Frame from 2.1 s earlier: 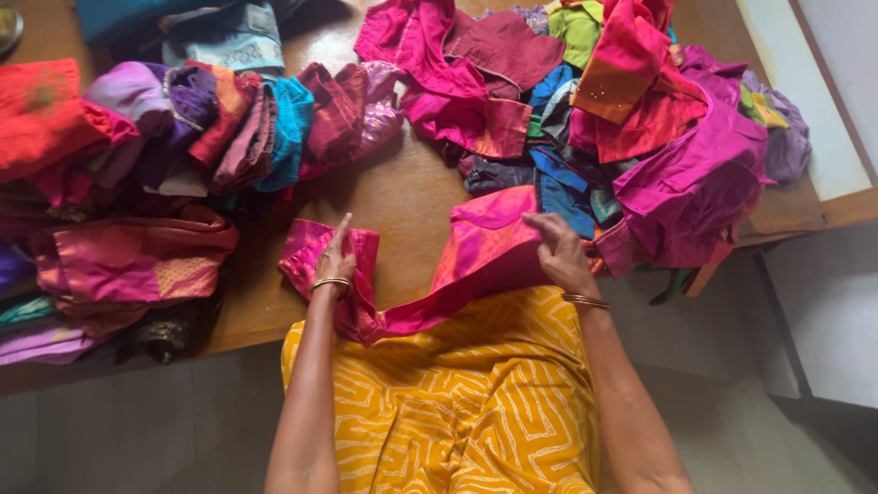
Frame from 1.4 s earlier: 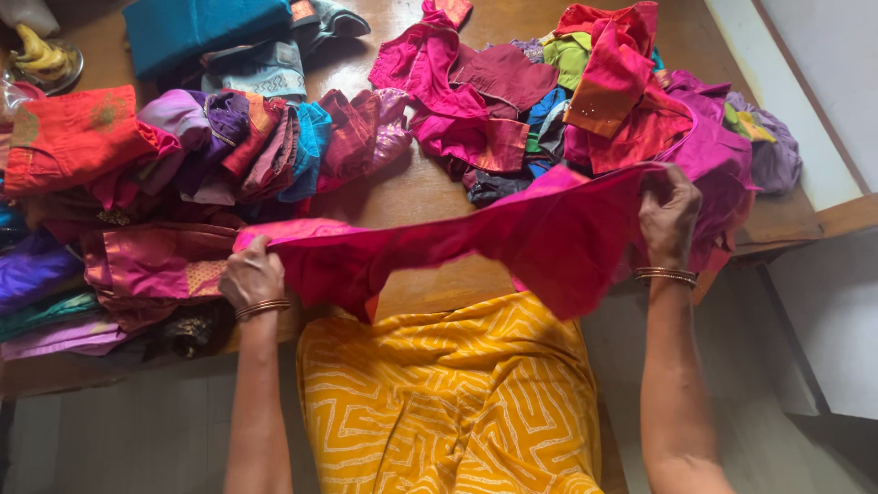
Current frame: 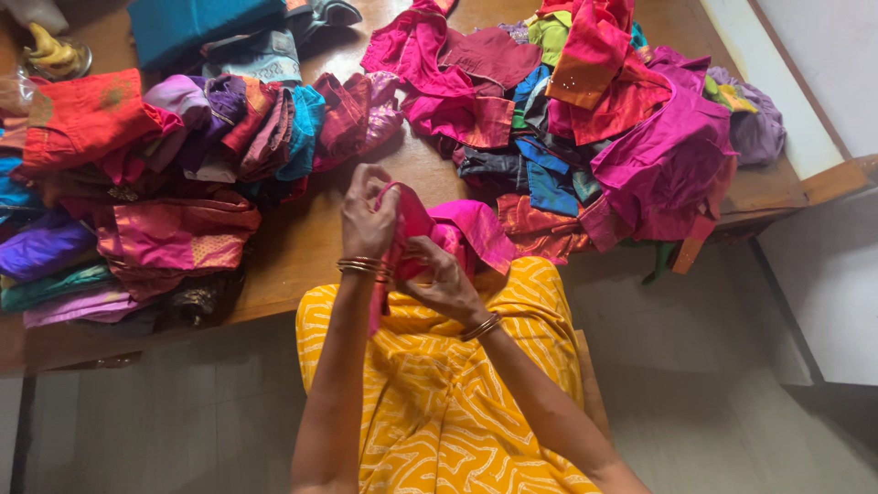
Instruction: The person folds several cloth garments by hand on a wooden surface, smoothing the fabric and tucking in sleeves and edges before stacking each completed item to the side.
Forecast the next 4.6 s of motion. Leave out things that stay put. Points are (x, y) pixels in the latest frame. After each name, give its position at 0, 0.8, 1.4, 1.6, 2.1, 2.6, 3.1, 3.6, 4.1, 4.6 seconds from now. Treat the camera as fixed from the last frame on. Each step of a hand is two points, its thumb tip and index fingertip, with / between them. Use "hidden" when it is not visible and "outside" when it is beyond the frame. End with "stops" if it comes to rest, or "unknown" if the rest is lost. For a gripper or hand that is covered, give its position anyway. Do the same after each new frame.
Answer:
pink blouse with gold brocade: (428, 244) (415, 253) (416, 275) (405, 263) (398, 271) (418, 260) (407, 252) (422, 171) (425, 206) (438, 258)
left hand: (392, 186)/(384, 176) (362, 202)/(368, 194) (354, 219)/(350, 211) (340, 239)/(341, 228) (326, 263)/(323, 250) (313, 266)/(312, 252) (323, 250)/(321, 237) (368, 189)/(367, 166) (417, 191)/(409, 180) (424, 204)/(423, 192)
right hand: (400, 279)/(399, 246) (456, 290)/(446, 283) (455, 313)/(454, 305) (462, 300)/(462, 286) (437, 252)/(446, 221) (514, 195)/(516, 198) (456, 187)/(462, 171) (478, 121)/(483, 131) (460, 198)/(449, 186) (466, 209)/(461, 206)

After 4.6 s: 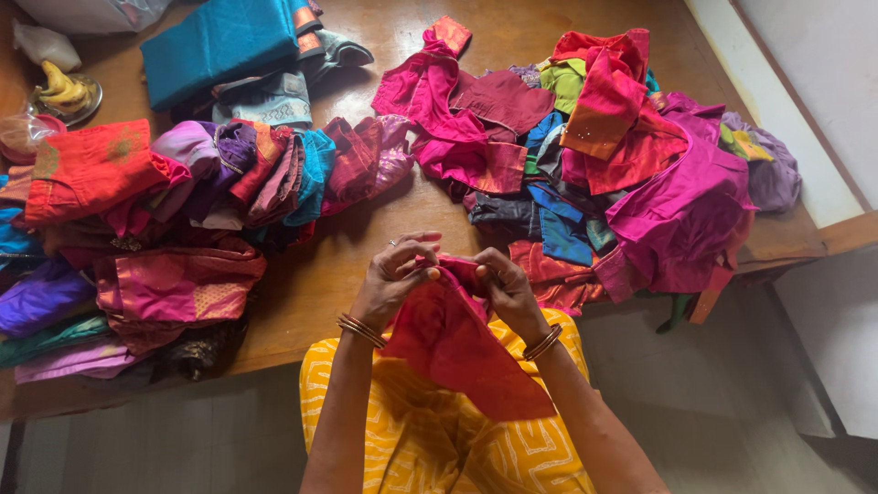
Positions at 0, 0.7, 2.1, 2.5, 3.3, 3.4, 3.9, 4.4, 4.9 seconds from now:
pink blouse with gold brocade: (450, 327) (416, 286) (441, 269) (436, 258) (468, 228) (467, 235) (435, 282) (467, 249) (454, 185)
left hand: (437, 273)/(436, 261) (397, 237)/(398, 228) (369, 229)/(363, 225) (348, 227)/(339, 227) (441, 392)/(438, 375) (437, 394)/(431, 377) (426, 281)/(402, 230) (406, 276)/(398, 244) (378, 189)/(384, 186)
right hand: (478, 272)/(473, 270) (505, 280)/(502, 258) (537, 256)/(538, 252) (528, 207)/(531, 215) (494, 169)/(497, 175) (486, 174)/(487, 181) (452, 233)/(454, 220) (511, 174)/(519, 180) (547, 141)/(540, 137)

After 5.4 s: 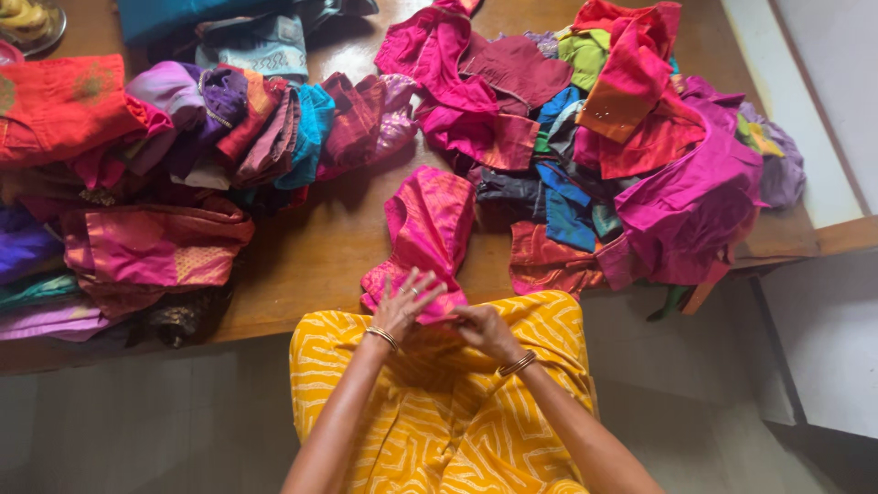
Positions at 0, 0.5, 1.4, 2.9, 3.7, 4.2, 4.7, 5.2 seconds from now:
pink blouse with gold brocade: (423, 247) (422, 280) (420, 273) (418, 276) (417, 272) (425, 250) (424, 251) (413, 257)
left hand: (407, 310)/(438, 285) (407, 342)/(425, 330) (356, 272)/(351, 274) (388, 318)/(368, 318) (419, 350)/(397, 332) (400, 316)/(385, 313) (404, 267)/(396, 277) (386, 272)/(378, 275)
right hand: (460, 329)/(450, 320) (436, 279)/(421, 258) (501, 229)/(494, 234) (448, 317)/(459, 298) (452, 403)/(422, 345) (464, 241)/(461, 225) (459, 222)/(464, 214) (421, 262)/(415, 243)

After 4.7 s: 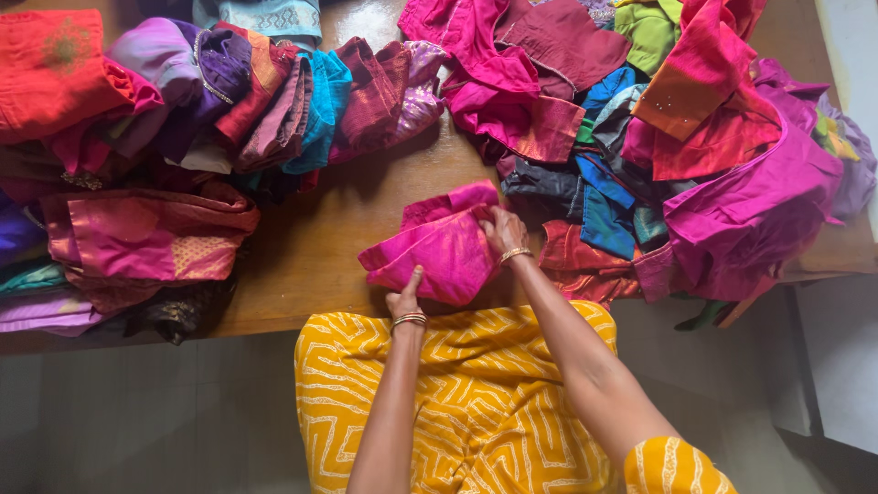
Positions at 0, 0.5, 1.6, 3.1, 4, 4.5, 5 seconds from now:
pink blouse with gold brocade: (439, 250) (428, 258) (453, 255) (443, 246) (116, 236) (123, 241) (156, 252)
left hand: (417, 267)/(406, 274) (397, 272)/(387, 271) (459, 285)/(457, 266) (447, 301)/(449, 234) (141, 261)/(109, 260) (183, 230)/(125, 193) (207, 236)/(167, 213)
right hand: (480, 221)/(486, 211) (437, 269)/(432, 245) (464, 293)/(488, 253) (472, 282)/(451, 248) (515, 301)/(521, 274) stops

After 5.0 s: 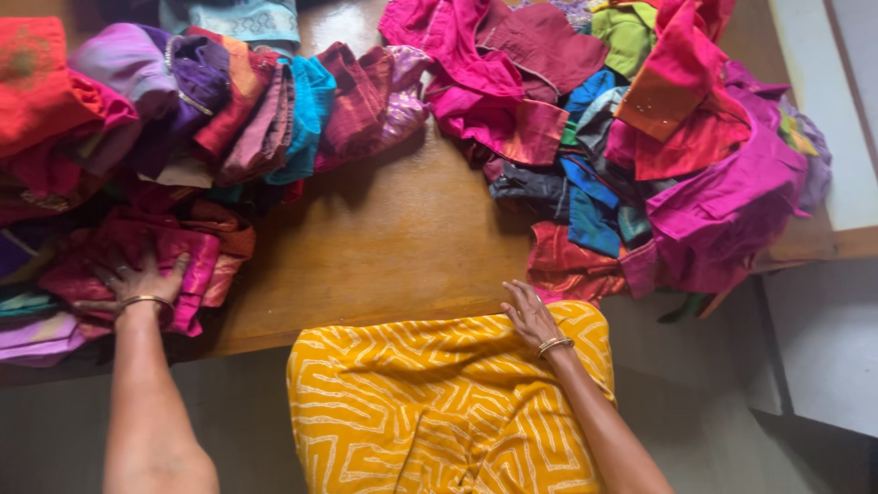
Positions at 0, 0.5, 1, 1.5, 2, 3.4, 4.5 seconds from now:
bright pink blouse with orange cuffs: (466, 71) (466, 71) (473, 78) (490, 208) (495, 264) (506, 345) (508, 317)
folded lilac patterned blouse: (406, 92) (406, 92) (406, 92) (406, 92) (406, 92) (401, 173) (164, 87)
left hand: (189, 253)/(144, 230) (209, 256)/(119, 225) (404, 322)/(386, 299) (453, 299)/(434, 281) (497, 370)/(482, 325) (414, 199)/(377, 192) (131, 162)/(125, 124)
right hand: (506, 306)/(510, 283) (541, 204)/(548, 188) (543, 175)/(540, 164) (536, 422)/(523, 414) (563, 303)/(529, 302) (580, 461)/(562, 456) (567, 432)/(537, 432)

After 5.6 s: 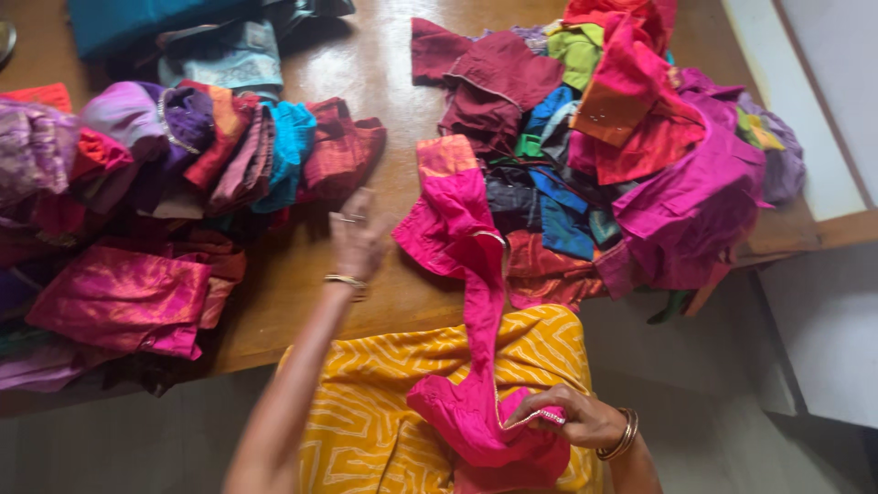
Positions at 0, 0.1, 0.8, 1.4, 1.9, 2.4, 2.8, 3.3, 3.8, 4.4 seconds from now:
bright pink blouse with orange cuffs: (480, 329) (480, 324) (500, 226) (427, 319) (425, 311) (427, 304) (427, 315) (437, 307) (420, 301) (420, 307)
left hand: (388, 245)/(392, 224) (432, 260)/(444, 241) (350, 201)/(363, 181) (369, 305)/(396, 291) (438, 351)/(381, 308) (407, 348)/(380, 312) (418, 344)/(392, 311) (295, 329)/(301, 314) (258, 308)/(259, 309) (276, 300)/(278, 298)
right hand: (536, 418)/(514, 416) (548, 427)/(519, 423) (631, 253)/(632, 240) (418, 305)/(406, 300) (441, 303)/(431, 294) (472, 300)/(461, 277) (451, 337)/(439, 308) (493, 278)/(492, 245) (513, 239)/(507, 242) (522, 233)/(521, 241)

